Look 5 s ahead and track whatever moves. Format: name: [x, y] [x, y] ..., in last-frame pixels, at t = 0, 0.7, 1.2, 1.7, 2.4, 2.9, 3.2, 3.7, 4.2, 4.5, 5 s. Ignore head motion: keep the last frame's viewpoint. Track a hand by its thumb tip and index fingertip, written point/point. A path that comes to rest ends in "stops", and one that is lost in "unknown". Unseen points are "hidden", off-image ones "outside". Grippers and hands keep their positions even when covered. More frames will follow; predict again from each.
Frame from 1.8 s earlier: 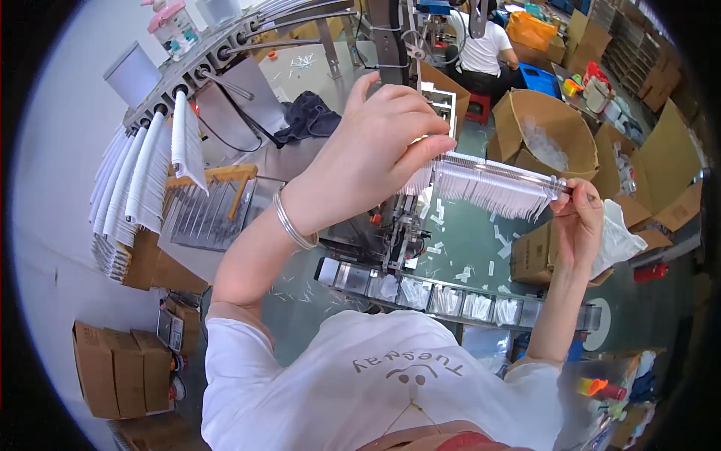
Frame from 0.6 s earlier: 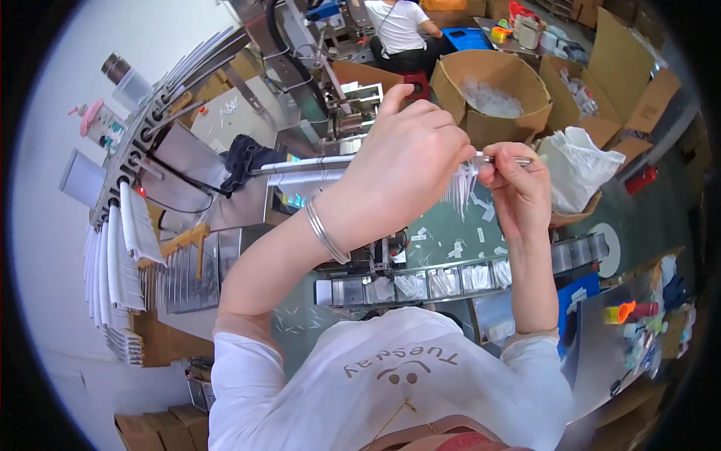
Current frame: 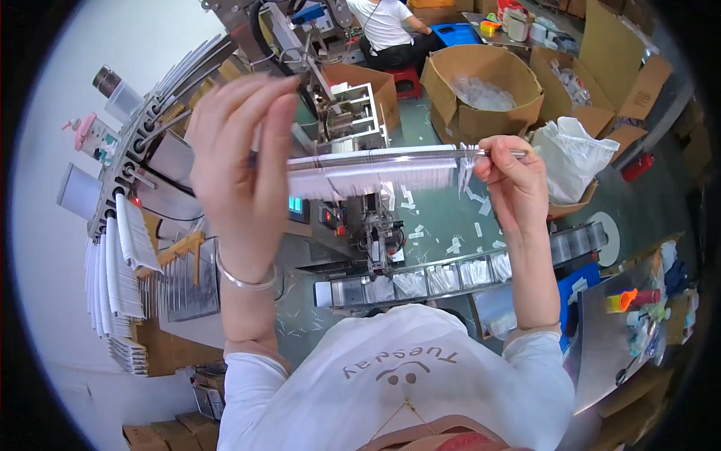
long metal rod: [383, 159] [321, 171] [311, 171] [365, 152] [308, 146] [215, 172] [195, 178] [138, 230] [144, 194] [144, 184] [145, 183]
bunch of white paper strips: [377, 175] [307, 185] [296, 185] [375, 168] [328, 168] [305, 150] [275, 151] [217, 171] [183, 163] [179, 160] [180, 157]
left hand: [301, 107]/[301, 85] [438, 157]/[430, 150] [424, 144]/[418, 144] [227, 172]/[230, 160] [220, 205]/[222, 198] [177, 200]/[170, 186] [163, 197]/[156, 177] [180, 216]/[166, 205] [215, 239]/[201, 228] [221, 248]/[206, 238] [227, 248]/[215, 238]
right hand: [503, 144]/[488, 142] [479, 152]/[467, 146] [467, 152]/[455, 149] [502, 137]/[488, 133] [443, 73]/[423, 74] [479, 127]/[447, 108] [377, 221]/[349, 175] [255, 237]/[235, 207] [197, 192]/[174, 188] [184, 183]/[171, 183] [189, 185]/[173, 182]

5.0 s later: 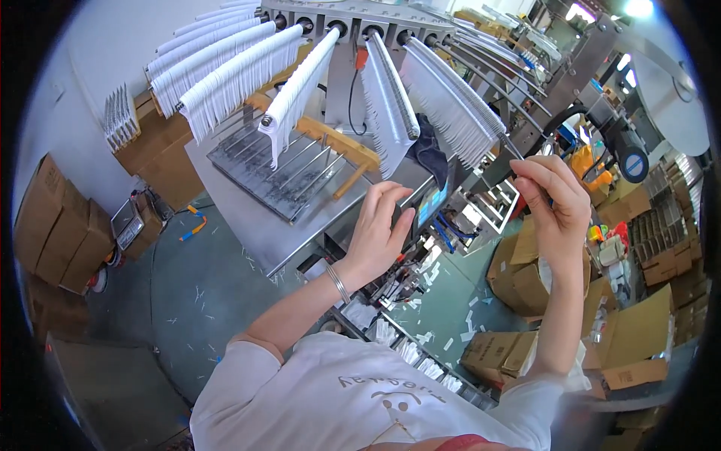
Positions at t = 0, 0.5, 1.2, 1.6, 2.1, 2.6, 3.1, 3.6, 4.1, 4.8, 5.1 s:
long metal rod: [479, 107] [515, 167] [387, 273] [303, 201] [280, 161] stops
empty wooden peg rack: [313, 138] [313, 138] [313, 138] [313, 138] [313, 138] [300, 119] [284, 107] [156, 110] [160, 107] stops
left hand: [411, 214]/[408, 193] [413, 224]/[412, 206] [369, 314]/[368, 312] [245, 390]/[243, 387] [246, 386]/[247, 387] [190, 298]/[191, 301] [205, 242]/[206, 244] [148, 268]/[148, 268] [143, 288]/[142, 291] [125, 214]/[127, 219] [122, 236]/[124, 240]
right hand: [519, 184]/[520, 166] [535, 233]/[538, 208] [464, 351]/[450, 335] [331, 252]/[319, 236] [377, 205]/[380, 198] [425, 164]/[423, 160] [447, 247]/[461, 232] [201, 144]/[204, 142] [177, 125]/[172, 126] [152, 129]/[150, 140] [152, 130]/[152, 140]

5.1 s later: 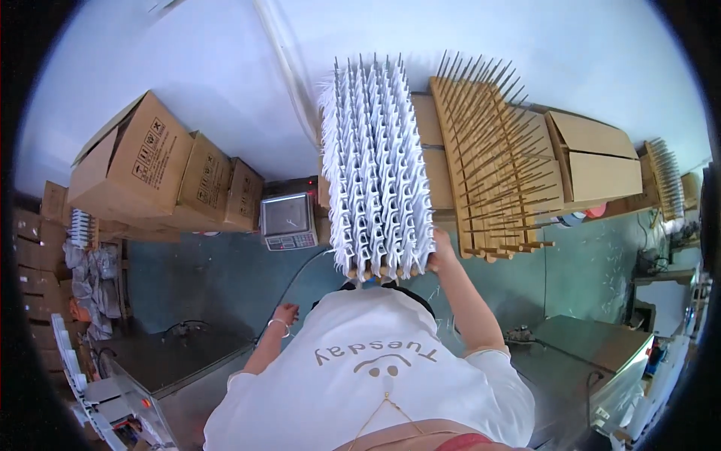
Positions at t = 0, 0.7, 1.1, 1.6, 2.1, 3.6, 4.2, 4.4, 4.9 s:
wooden peg rack with white strips: [418, 169] [473, 169] [462, 329] outside outside outside outside outside outside
left hand: [296, 305]/[297, 307] [245, 176]/[248, 197] [471, 158]/[439, 241] [422, 407]/[405, 422] outside outside outside outside outside
right hand: [428, 219]/[416, 225] [478, 248]/[471, 241] [466, 392]/[452, 393] outside outside outside outside outside outside

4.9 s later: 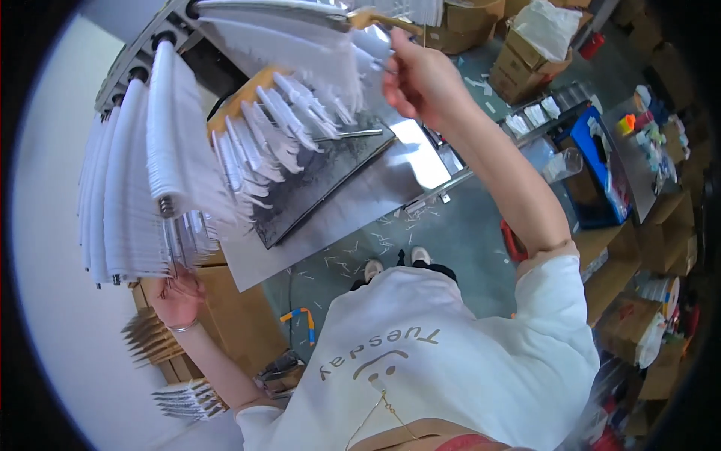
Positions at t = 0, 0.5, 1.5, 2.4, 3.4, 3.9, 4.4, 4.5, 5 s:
long metal rod: [344, 135] [344, 135] hidden [317, 197] [256, 276] [226, 319] [209, 327] [201, 325] [217, 317]
wooden peg rack with white strips: [276, 118] [266, 132] [263, 165] [277, 149] stops
bunch of white paper strips: hidden hidden [179, 247] [190, 249] [190, 249] [190, 249] [209, 230] [205, 234] [240, 362]
left hand: [158, 267]/[168, 264] [161, 256]/[173, 251] [202, 256]/[236, 260] [347, 229]/[374, 229] [306, 243]/[324, 238] [227, 305]/[236, 287] [200, 213]/[209, 201] [201, 219]/[209, 208] [253, 329]/[255, 325]
right hand: [396, 31]/[393, 70] [384, 53]/[382, 87] [418, 90]/[407, 90] [393, 139]/[386, 134] [423, 213]/[418, 217] [329, 392]/[330, 378] [273, 421]/[287, 405] [263, 409]/[277, 396] [281, 424]/[295, 410]

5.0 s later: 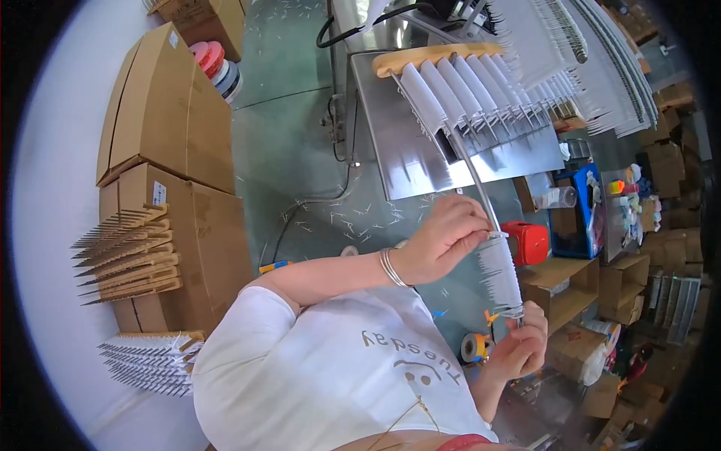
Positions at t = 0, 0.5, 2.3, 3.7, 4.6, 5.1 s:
long metal rod: [488, 209] [474, 182] [549, 244] [607, 216] [629, 83] [621, 56]
bunch of white paper strips: [499, 274] [470, 189] [546, 258] [618, 218] [632, 90] [627, 67]
left hand: [480, 239]/[487, 233] [402, 85]/[411, 81] [520, 170]/[515, 176] [607, 248]/[600, 248] [616, 77]/[614, 70] [604, 48]/[600, 42]
right hand: [535, 342]/[513, 334] [521, 249]/[499, 253] [578, 341]/[570, 332] [614, 183]/[610, 185] [651, 95]/[647, 91] [641, 69]/[636, 64]

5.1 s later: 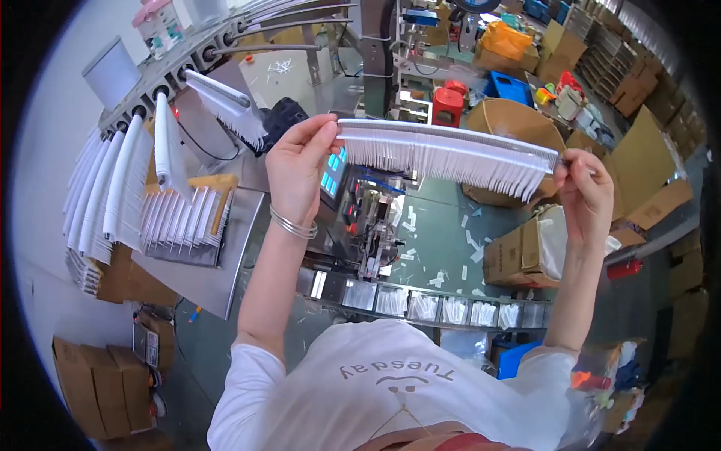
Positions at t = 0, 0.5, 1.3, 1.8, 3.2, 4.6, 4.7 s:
long metal rod: [453, 133] [452, 74] [381, 51] [289, 43] [435, 79] [409, 254] [406, 252]
bunch of white paper strips: [448, 158] [438, 97] [362, 72] [273, 60] [268, 58] [278, 66] [278, 66]
left hand: [338, 129]/[339, 117] [333, 67]/[334, 53] [302, 95]/[281, 81] [318, 153]/[300, 139] [341, 69]/[332, 78] [397, 274]/[417, 242] [394, 277]/[416, 246]
right hand: [582, 163]/[568, 153] [583, 137]/[571, 121] [486, 97]/[476, 81] [372, 57]/[358, 50] [548, 144]/[526, 125] [532, 248]/[517, 246] [532, 247]/[519, 244]

